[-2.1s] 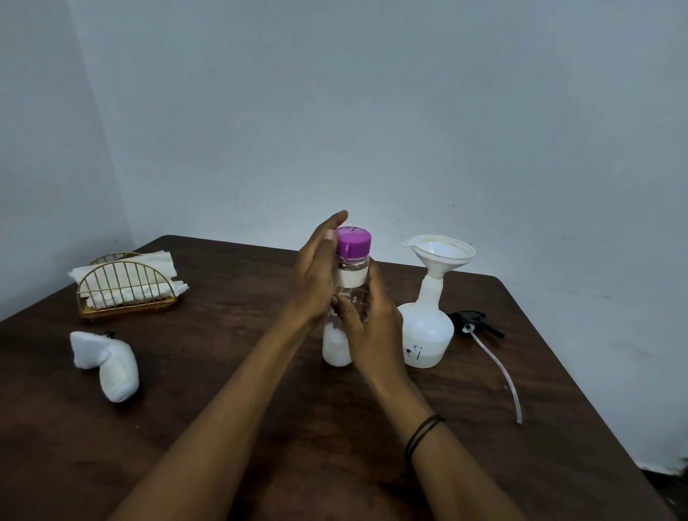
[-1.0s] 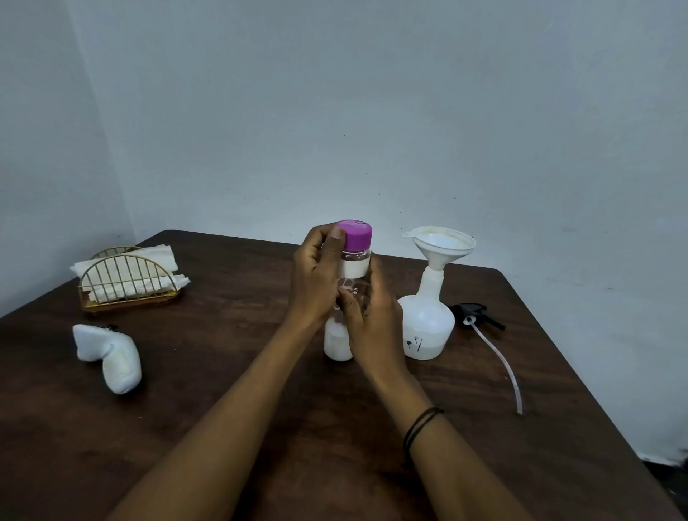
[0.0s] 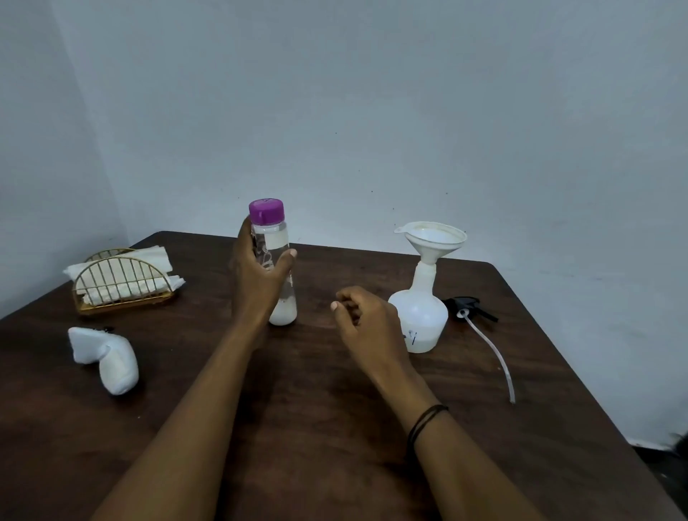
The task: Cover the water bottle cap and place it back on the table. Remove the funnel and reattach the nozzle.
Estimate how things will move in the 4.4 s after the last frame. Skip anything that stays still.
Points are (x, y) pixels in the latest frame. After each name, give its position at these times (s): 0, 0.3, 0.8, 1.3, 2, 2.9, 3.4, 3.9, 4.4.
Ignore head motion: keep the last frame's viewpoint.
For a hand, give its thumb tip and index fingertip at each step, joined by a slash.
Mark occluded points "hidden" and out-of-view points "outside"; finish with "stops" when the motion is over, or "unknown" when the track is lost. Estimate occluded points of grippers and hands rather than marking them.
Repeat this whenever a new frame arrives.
white plastic funnel: (433, 240) (433, 240) (433, 240) (433, 240) (389, 214) (351, 294) (343, 293) (334, 292) (334, 292)
black spray nozzle with tube: (467, 307) (467, 307) (467, 307) (467, 307) (467, 307) (467, 307) (467, 307) (457, 300) (506, 215)
white spray bottle with blue flowers: (420, 317) (420, 317) (420, 317) (420, 317) (420, 317) (420, 317) (420, 317) (432, 310) (435, 311)
left hand: (295, 250)/(264, 218) (300, 255)/(271, 233) (282, 234)/(278, 233) (398, 242)/(401, 217) (347, 210)/(348, 197) (319, 288)/(325, 292) (373, 270)/(367, 261) (434, 312)/(410, 277) (435, 315)/(414, 287)
right hand: (336, 301)/(335, 297) (372, 283)/(368, 294) (471, 258)/(488, 247) (433, 270)/(453, 247) (428, 270)/(448, 240) (460, 275)/(448, 266) (481, 283)/(474, 283) (455, 308)/(463, 302) (483, 230)/(486, 219)

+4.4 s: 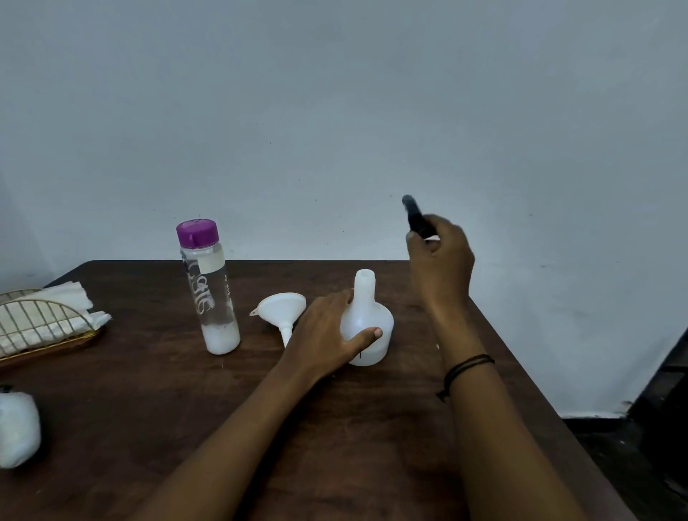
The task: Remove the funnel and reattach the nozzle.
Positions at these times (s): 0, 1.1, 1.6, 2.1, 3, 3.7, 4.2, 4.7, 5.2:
black spray nozzle with tube: (419, 221) (335, 167) (361, 218) (350, 251) (367, 250) (372, 252) (371, 252) stops
white spray bottle with blue flowers: (368, 325) (364, 326) (364, 326) (362, 326) (360, 324) (356, 324) (358, 324) (357, 326) (354, 328)
right hand: (416, 234)/(418, 221) (366, 203)/(367, 176) (372, 245)/(369, 233) (360, 274)/(361, 263) (361, 274)/(365, 264) (352, 272)/(365, 263) (355, 271)/(360, 264) (350, 274)/(350, 278) (345, 276)/(347, 276)

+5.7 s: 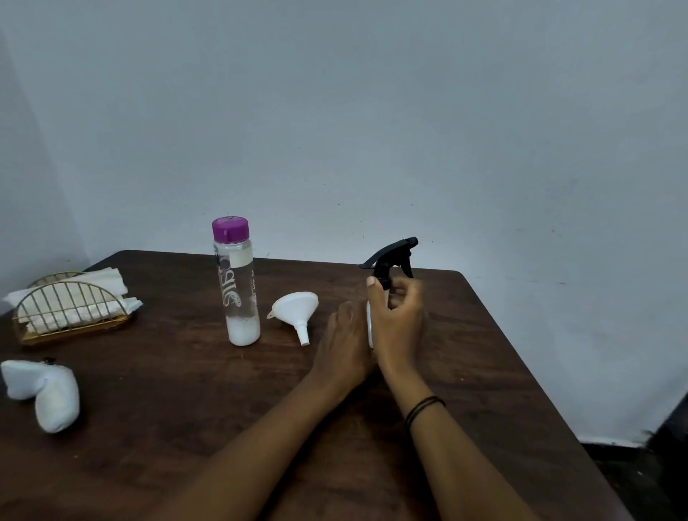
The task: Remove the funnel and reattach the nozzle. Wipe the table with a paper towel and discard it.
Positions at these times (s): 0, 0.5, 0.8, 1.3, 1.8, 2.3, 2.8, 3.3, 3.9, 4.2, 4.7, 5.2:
black spray nozzle with tube: (391, 259) (399, 262) (405, 264) (408, 264) (419, 347) (417, 293) (416, 250) stops
white spray bottle with blue flowers: (372, 328) (373, 341) (378, 347) (401, 357) (536, 418) (491, 379) (406, 328) stops
folded white paper towel: (86, 281) (86, 281) (86, 281) (86, 281) (86, 281) (86, 281) (86, 281) (86, 281) (86, 281) (86, 281) (96, 279) (91, 269)
left hand: (389, 336)/(380, 307) (355, 339)/(360, 298) (319, 308)/(324, 297) (312, 312)/(317, 308) (315, 314)/(321, 314) (315, 314)/(320, 315) (321, 316)/(325, 317) (322, 317)/(326, 316) (198, 264)/(208, 264) (63, 257)/(75, 256) (82, 287)/(80, 277) (87, 291)/(81, 279)
right hand: (372, 278)/(387, 282) (377, 278)/(399, 260) (387, 282)/(393, 273) (382, 284)/(384, 279) (416, 384)/(401, 359) (402, 328)/(405, 310) (389, 261)/(394, 259) (414, 277)/(446, 277) (209, 277)/(208, 282) (120, 279)/(122, 283) (110, 284)/(116, 275) (129, 247)/(130, 248)

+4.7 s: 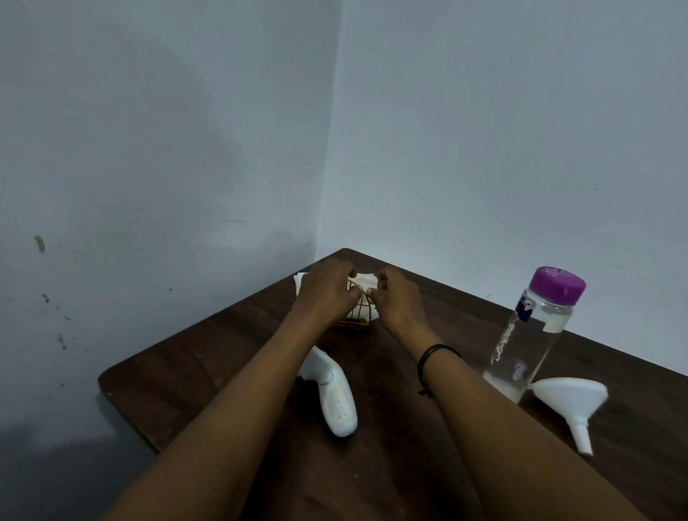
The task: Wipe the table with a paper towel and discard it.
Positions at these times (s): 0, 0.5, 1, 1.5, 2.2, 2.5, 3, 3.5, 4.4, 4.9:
folded white paper towel: (363, 281) (377, 276) (506, 311) outside outside outside outside outside outside outside
left hand: (356, 287)/(352, 276) (358, 292)/(351, 277) (455, 302)/(460, 262) (625, 472)/(655, 474) (639, 472)/(644, 470) (643, 474)/(645, 469) (646, 478)/(648, 475) (668, 498)/(659, 496) outside outside
right hand: (370, 289)/(375, 282) (411, 264)/(409, 264) (602, 327)/(574, 313) outside outside outside outside outside outside outside

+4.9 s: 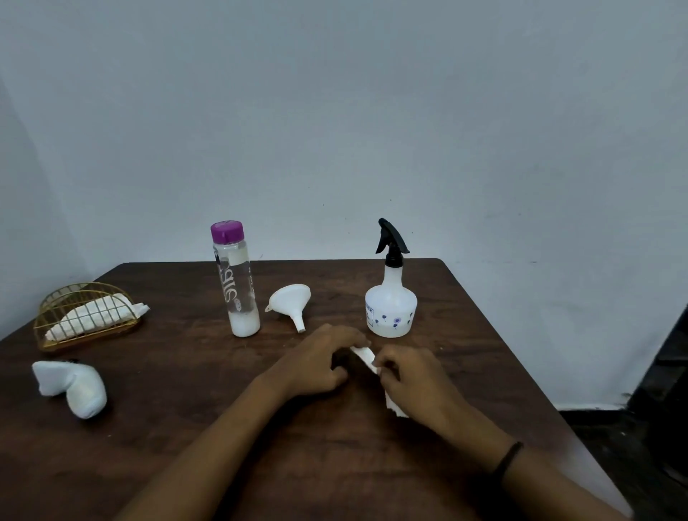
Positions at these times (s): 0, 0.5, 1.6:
folded white paper towel: (376, 371) (417, 347) (563, 436)
left hand: (338, 369)/(367, 343) (392, 337)/(389, 347) (568, 360)/(560, 356)
right hand: (382, 367)/(372, 370) (415, 372)/(425, 330) (598, 438)/(591, 433)

